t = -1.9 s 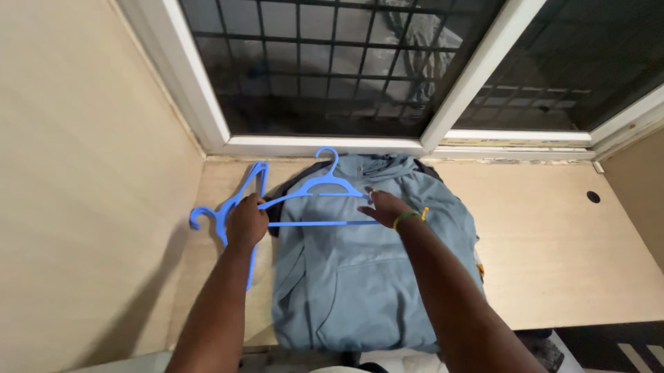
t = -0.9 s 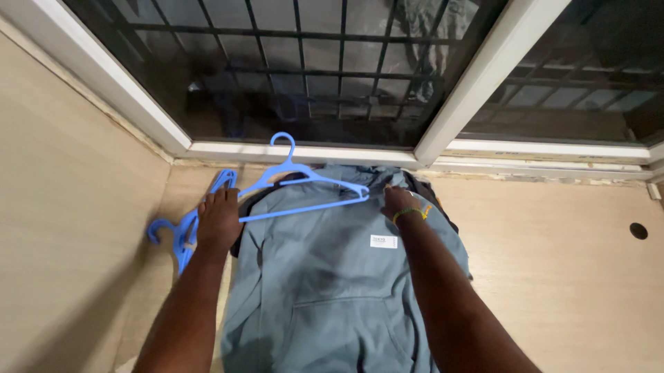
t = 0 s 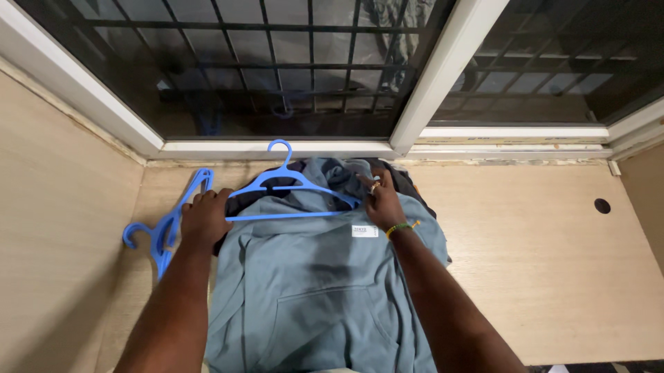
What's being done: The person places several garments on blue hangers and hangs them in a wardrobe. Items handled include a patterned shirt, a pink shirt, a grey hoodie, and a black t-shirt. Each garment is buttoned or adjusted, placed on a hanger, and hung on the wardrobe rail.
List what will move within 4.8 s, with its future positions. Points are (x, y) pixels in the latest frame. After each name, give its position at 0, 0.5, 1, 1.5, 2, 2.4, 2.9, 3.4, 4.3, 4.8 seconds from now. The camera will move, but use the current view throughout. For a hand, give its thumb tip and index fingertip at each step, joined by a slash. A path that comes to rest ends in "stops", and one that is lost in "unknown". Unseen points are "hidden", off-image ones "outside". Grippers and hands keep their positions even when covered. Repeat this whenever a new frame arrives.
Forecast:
blue plastic hanger: (284, 186) (308, 172) (325, 164) (331, 164) (321, 180) (333, 183) (320, 181) (309, 193) (333, 185) (358, 174)
left hand: (230, 226)/(230, 193) (261, 209)/(258, 174) (271, 181)/(245, 172) (328, 219)/(317, 196) (321, 211)/(320, 195) (304, 210)/(301, 212) (291, 202)/(294, 201) (281, 196)/(278, 195) (262, 177)/(258, 182) (319, 152)/(315, 144)
right hand: (372, 198)/(359, 179) (333, 207)/(326, 188) (333, 195)/(330, 191) (336, 194)/(330, 190) (345, 203)/(344, 201) (357, 206)/(355, 206) (311, 222)/(288, 168) (314, 217)/(296, 186) (326, 199)/(315, 196) (321, 196)/(315, 190)

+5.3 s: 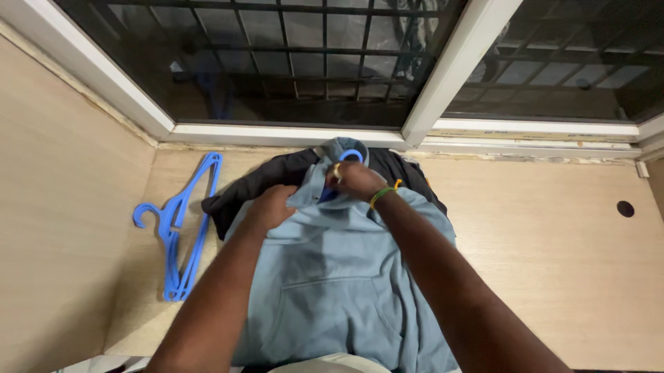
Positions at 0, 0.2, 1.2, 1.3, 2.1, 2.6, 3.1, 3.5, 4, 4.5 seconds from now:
blue plastic hanger: (342, 171) (339, 162) (340, 166) (336, 164) (323, 162) (324, 163) (324, 146) (331, 136) (326, 122) (305, 117)
left hand: (296, 212)/(294, 189) (291, 211)/(299, 189) (317, 198)/(310, 189) (319, 207)/(306, 193) (284, 159)/(275, 127) (317, 178)/(288, 170) (312, 177)/(309, 127) (317, 154)/(313, 135) (305, 121)/(304, 110) (294, 126)/(289, 102)
right hand: (334, 185)/(333, 180) (350, 166)/(357, 142) (344, 159)/(352, 153) (339, 162)/(347, 155) (324, 137)/(330, 135) (330, 130)/(328, 126) (332, 115)/(336, 110) (332, 134)/(340, 94) (343, 166)/(351, 96) (341, 148)/(332, 101)

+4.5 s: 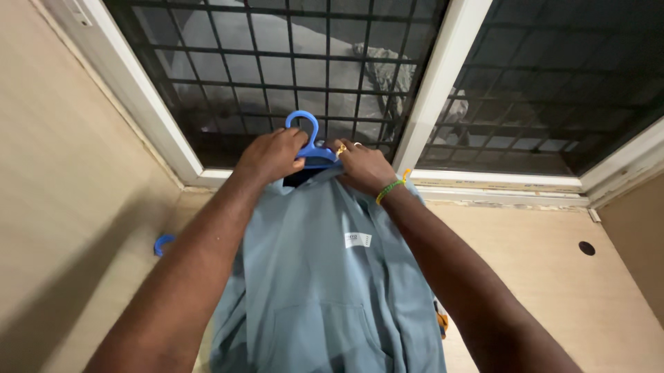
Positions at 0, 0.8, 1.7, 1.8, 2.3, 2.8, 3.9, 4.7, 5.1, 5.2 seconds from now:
grey-blue hoodie: (322, 275) (312, 313) outside outside outside outside hidden hidden hidden hidden
blue plastic hanger: (312, 153) (313, 146) (539, 172) outside hidden hidden hidden hidden hidden hidden
left hand: (304, 159)/(301, 141) (302, 157)/(292, 138) (472, 185)/(399, 158) (589, 216)/(483, 169) unknown
right hand: (338, 178)/(332, 143) (346, 209)/(324, 131) (579, 265)/outside outside outside unknown

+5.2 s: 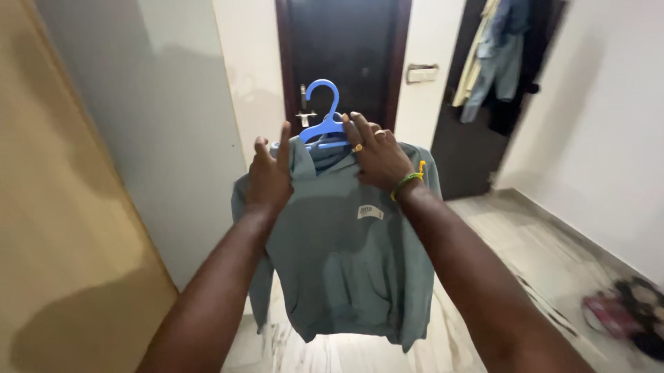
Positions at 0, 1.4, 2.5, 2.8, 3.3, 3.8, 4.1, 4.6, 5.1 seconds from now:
grey-blue hoodie: (337, 243) (143, 164) outside outside outside outside outside outside outside
blue plastic hanger: (327, 128) (59, 68) outside outside outside outside outside outside outside
left hand: (280, 173)/(282, 122) (23, 120)/outside outside outside outside outside outside outside outside
right hand: (366, 170)/(349, 114) (136, 109)/(101, 59) outside outside outside outside outside outside outside

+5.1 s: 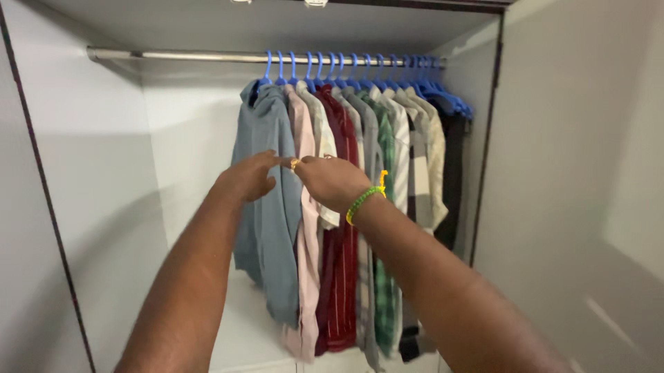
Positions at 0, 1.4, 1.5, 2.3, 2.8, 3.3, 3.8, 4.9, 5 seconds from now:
left hand: (271, 180)/(283, 158) outside/(115, 306) outside/(40, 333) unknown
right hand: (306, 174)/(294, 164) outside/(109, 310) outside/(37, 329) outside outside outside outside outside outside

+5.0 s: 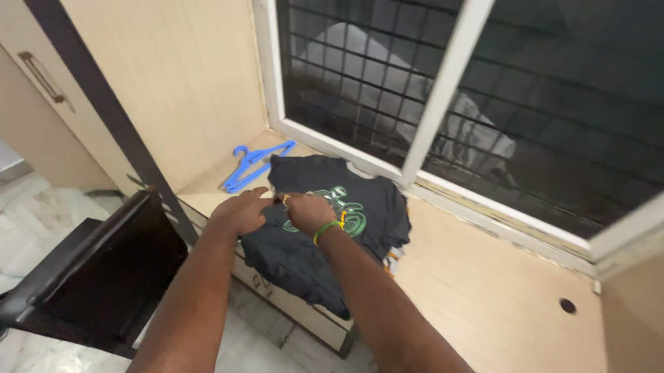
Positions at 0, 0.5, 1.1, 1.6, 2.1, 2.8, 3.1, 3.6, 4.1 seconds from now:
blue plastic hanger: (254, 162) (254, 162) (254, 162) (254, 162) (254, 162) (256, 149) (251, 145) (273, 150) (305, 164)
left hand: (259, 219)/(273, 203) (224, 212)/(241, 198) (221, 207)/(235, 192) (229, 207)/(231, 194) (233, 204)/(233, 194) (236, 187)/(230, 175) (229, 184)/(221, 170) (234, 180)/(237, 160) (260, 187)/(270, 169)
right hand: (291, 211)/(282, 200) (249, 199)/(242, 193) (239, 192)/(240, 193) (249, 185)/(253, 189) (252, 198)/(253, 199) (243, 180)/(243, 183) (260, 170)/(248, 163) (279, 174)/(278, 167) (326, 177)/(335, 174)

